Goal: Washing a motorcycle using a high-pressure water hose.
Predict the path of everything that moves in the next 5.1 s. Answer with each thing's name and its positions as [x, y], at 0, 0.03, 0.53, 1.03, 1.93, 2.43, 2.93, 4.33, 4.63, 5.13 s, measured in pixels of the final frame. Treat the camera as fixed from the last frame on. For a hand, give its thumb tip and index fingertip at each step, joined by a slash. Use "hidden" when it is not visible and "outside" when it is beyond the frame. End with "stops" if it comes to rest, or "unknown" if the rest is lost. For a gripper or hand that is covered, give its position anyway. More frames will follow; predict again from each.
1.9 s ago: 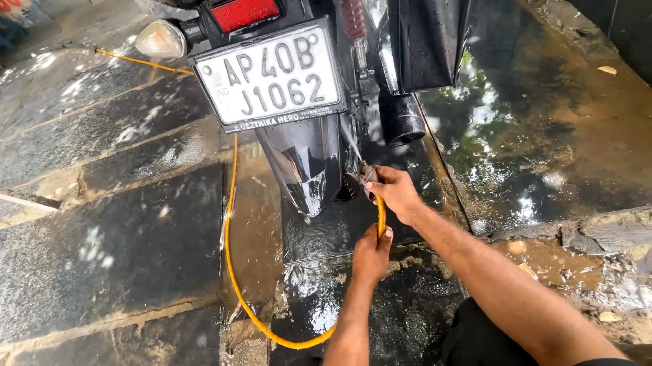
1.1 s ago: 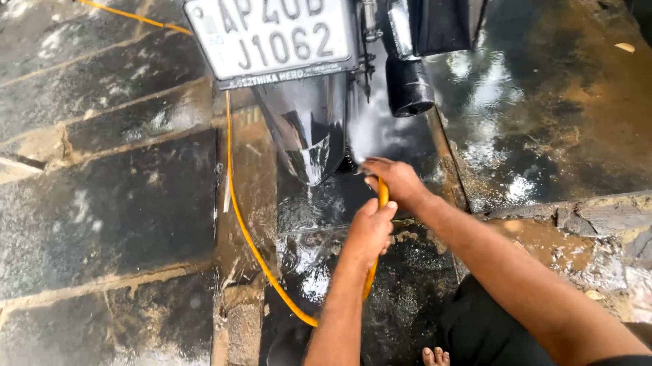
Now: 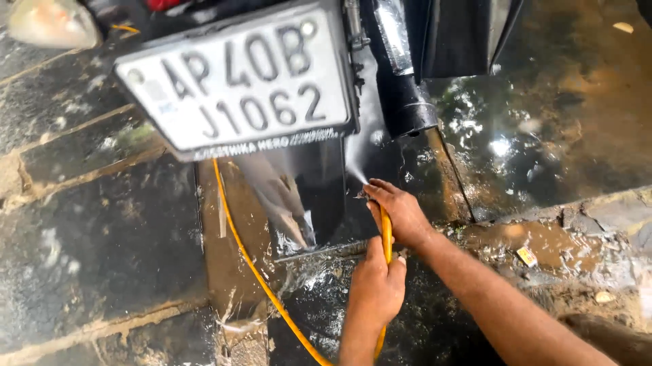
yellow water hose with spray nozzle: [386, 232] [386, 232] [404, 262] [441, 337] outside outside outside hidden hidden hidden
left hand: [402, 259]/[390, 243] [402, 260]/[390, 244] [423, 296]/[403, 277] unknown
right hand: [370, 203]/[366, 186] [370, 203]/[366, 186] [383, 216]/[381, 194] [395, 242]/[392, 204] [435, 284]/[418, 207] [401, 279]/[390, 206] [402, 260]/[392, 193] [533, 53]/outside unknown

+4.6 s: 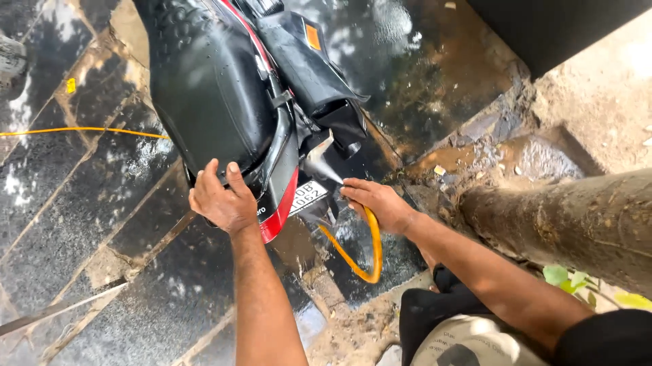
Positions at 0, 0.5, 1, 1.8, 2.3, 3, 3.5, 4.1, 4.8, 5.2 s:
yellow water hose with spray nozzle: [375, 236] [354, 107] [359, 265] [313, 348] [275, 341] [272, 341] [278, 333] [276, 330] [255, 326] [254, 338]
left hand: [232, 163]/[214, 161] [232, 161]/[213, 158] [221, 163]/[203, 156] [352, 365]/[332, 362] outside/[289, 365] outside outside/[290, 365] outside/[282, 364] outside/[251, 364] outside
right hand: [355, 203]/[344, 188] [317, 39]/[305, 22] [326, 225]/[320, 215] [304, 327]/[282, 317] [266, 319]/[255, 303] [260, 306]/[257, 293] [265, 299]/[261, 287] [272, 294]/[268, 278] [252, 289]/[252, 276] [242, 297]/[240, 285]

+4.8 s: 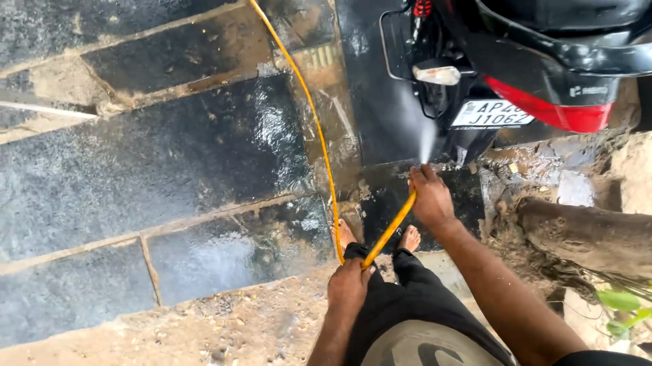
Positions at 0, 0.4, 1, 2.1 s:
yellow water hose with spray nozzle: [394, 225] [414, 236] [434, 234] [463, 268]
left hand: [372, 267]/[363, 265] [379, 275]/[368, 267] [400, 269]/[390, 256] [419, 295]/[411, 289]
right hand: [412, 182]/[413, 168] [428, 183]/[429, 169] [451, 178]/[455, 162] [490, 215]/[495, 198]

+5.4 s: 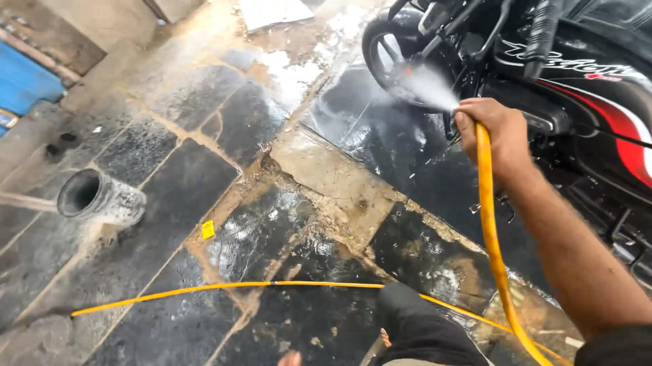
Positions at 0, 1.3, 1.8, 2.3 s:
yellow water hose with spray nozzle: [487, 203] [247, 76] [247, 43] [228, 28]
left hand: [307, 333]/[301, 324] [216, 94]/[221, 93] unknown
right hand: [460, 116]/[458, 111] [286, 29]/[291, 31] [280, 23]/[284, 25] [261, 9]/[263, 11]

